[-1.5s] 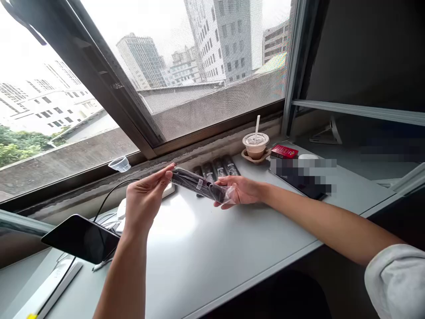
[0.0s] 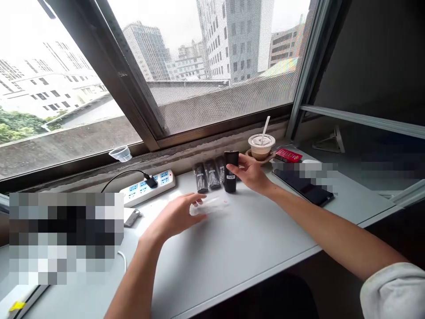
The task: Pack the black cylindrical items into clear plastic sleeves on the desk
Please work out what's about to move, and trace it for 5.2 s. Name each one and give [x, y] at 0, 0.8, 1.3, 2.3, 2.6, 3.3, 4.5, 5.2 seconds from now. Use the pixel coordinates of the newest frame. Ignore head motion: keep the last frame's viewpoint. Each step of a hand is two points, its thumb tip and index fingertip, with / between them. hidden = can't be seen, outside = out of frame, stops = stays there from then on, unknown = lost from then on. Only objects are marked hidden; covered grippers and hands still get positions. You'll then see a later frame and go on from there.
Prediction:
black remote control: [230, 172] [217, 186] [218, 192] [204, 187] [204, 186] [211, 191] [229, 173] [221, 180]
left hand: [204, 215]/[206, 199] [210, 200]/[217, 184] [209, 202]/[220, 189] [190, 197]/[192, 185] [191, 197]/[193, 185] [205, 199]/[208, 186] [205, 219]/[213, 201] [217, 204]/[217, 186]
right hand: [228, 166]/[230, 166] [218, 197]/[214, 189] [220, 201]/[212, 195] [226, 186]/[221, 186] [226, 187]/[217, 178] [220, 181]/[218, 183] [231, 176]/[236, 152] [221, 187]/[231, 157]

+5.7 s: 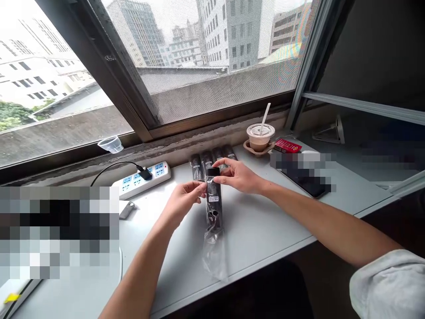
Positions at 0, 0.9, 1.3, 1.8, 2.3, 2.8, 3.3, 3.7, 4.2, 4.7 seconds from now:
black remote control: [213, 198] [212, 233] [210, 229] [216, 223] [214, 216] [213, 215] [215, 195] [181, 176] [185, 166] hidden
clear plastic sleeve: [214, 232] [213, 231] [211, 230] [216, 224] [214, 215] [213, 213] [215, 193] [181, 175] [185, 166] hidden
black remote control: [230, 155] [230, 155] [230, 155] [230, 155] [230, 155] [230, 155] [230, 155] [230, 155] [232, 155] [206, 171]
clear plastic sleeve: [230, 155] [230, 155] [230, 155] [230, 155] [230, 155] [230, 155] [230, 155] [230, 155] [231, 156] [207, 171]
left hand: [209, 185]/[209, 190] [203, 181]/[196, 179] [200, 183]/[196, 177] [211, 196]/[209, 201] [218, 204]/[213, 214] [217, 201]/[211, 208] [216, 202]/[220, 181] [185, 176]/[181, 168] [190, 167]/[184, 164] [206, 170]/[201, 170]
right hand: [214, 181]/[212, 170] [213, 190]/[204, 188] [215, 178]/[209, 190] [215, 196]/[216, 185] [218, 191]/[219, 183] [218, 191]/[219, 180] [218, 180]/[218, 174] [231, 172]/[228, 157] [232, 169]/[226, 168] [216, 176]/[216, 170]

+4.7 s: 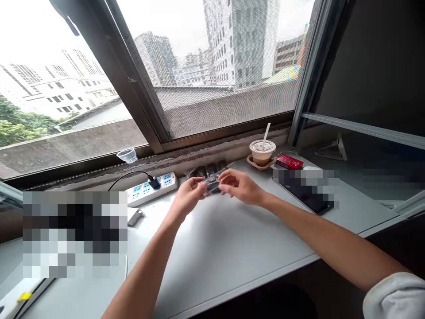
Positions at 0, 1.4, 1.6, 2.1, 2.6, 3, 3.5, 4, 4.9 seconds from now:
black remote control: [213, 182] [210, 198] [215, 196] [240, 174] [219, 189] [216, 193] [209, 193] [196, 187] [199, 190]
clear plastic sleeve: [213, 182] [208, 198] [214, 197] [204, 210] stops
left hand: [212, 181]/[207, 182] [191, 185]/[183, 165] [204, 210]/[209, 185] [202, 218]/[204, 201] [211, 203]/[212, 183] [204, 199]/[213, 189] [202, 199]/[206, 188] [185, 197]/[186, 184] [188, 200]/[190, 186]
right hand: [220, 188]/[221, 182] [228, 198]/[218, 189] [227, 197]/[218, 187] [233, 166]/[233, 166] [225, 197]/[216, 183] [222, 195]/[225, 196] [222, 194]/[221, 191] [228, 188]/[228, 186] [228, 196]/[225, 191]

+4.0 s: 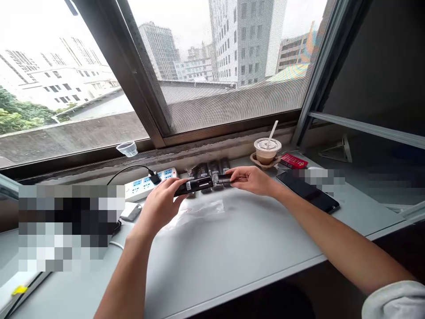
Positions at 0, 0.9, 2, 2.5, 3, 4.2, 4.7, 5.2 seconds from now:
black remote control: [201, 183] [204, 187] [209, 189] [217, 195] [232, 177] [217, 214] [211, 248] [218, 236]
clear plastic sleeve: [201, 211] [201, 211] [201, 211] [201, 211] [208, 211] [216, 241] [214, 241] [221, 228]
left hand: [187, 193]/[188, 180] [189, 196]/[191, 183] [198, 197]/[203, 183] [208, 203]/[217, 189] [209, 221]/[211, 196] [216, 192]/[217, 197] [217, 190]/[215, 195] [213, 189]/[210, 183]
right hand: [231, 186]/[231, 183] [231, 194]/[228, 189] [226, 181]/[224, 189] [223, 190]/[223, 189] [233, 183]/[241, 155] [222, 189]/[221, 181] [222, 186]/[225, 182] [223, 183]/[216, 185]

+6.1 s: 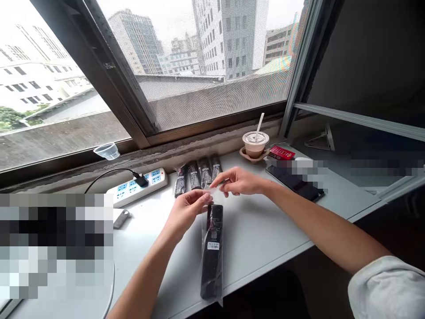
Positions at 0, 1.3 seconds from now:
black remote control: [212, 251] [216, 223]
clear plastic sleeve: [212, 245] [216, 222]
left hand: [213, 195]/[213, 195] [203, 191]/[201, 196]
right hand: [221, 191]/[210, 189] [212, 191]/[213, 192]

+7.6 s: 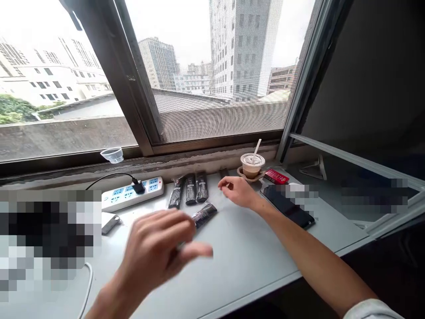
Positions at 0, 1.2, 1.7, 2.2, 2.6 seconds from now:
black remote control: [203, 215] [196, 206] [200, 209] [214, 187] [228, 187]
clear plastic sleeve: [203, 215] [198, 205] [201, 208] [191, 201] [191, 211]
left hand: [198, 237]/[186, 236] [188, 213]/[195, 198] [195, 218]/[199, 202] [171, 216]/[177, 210] [184, 216]/[184, 197]
right hand: [223, 189]/[219, 190] [214, 197]/[218, 203] [213, 201]/[218, 205] [230, 169]/[231, 172] [230, 167]/[233, 167]

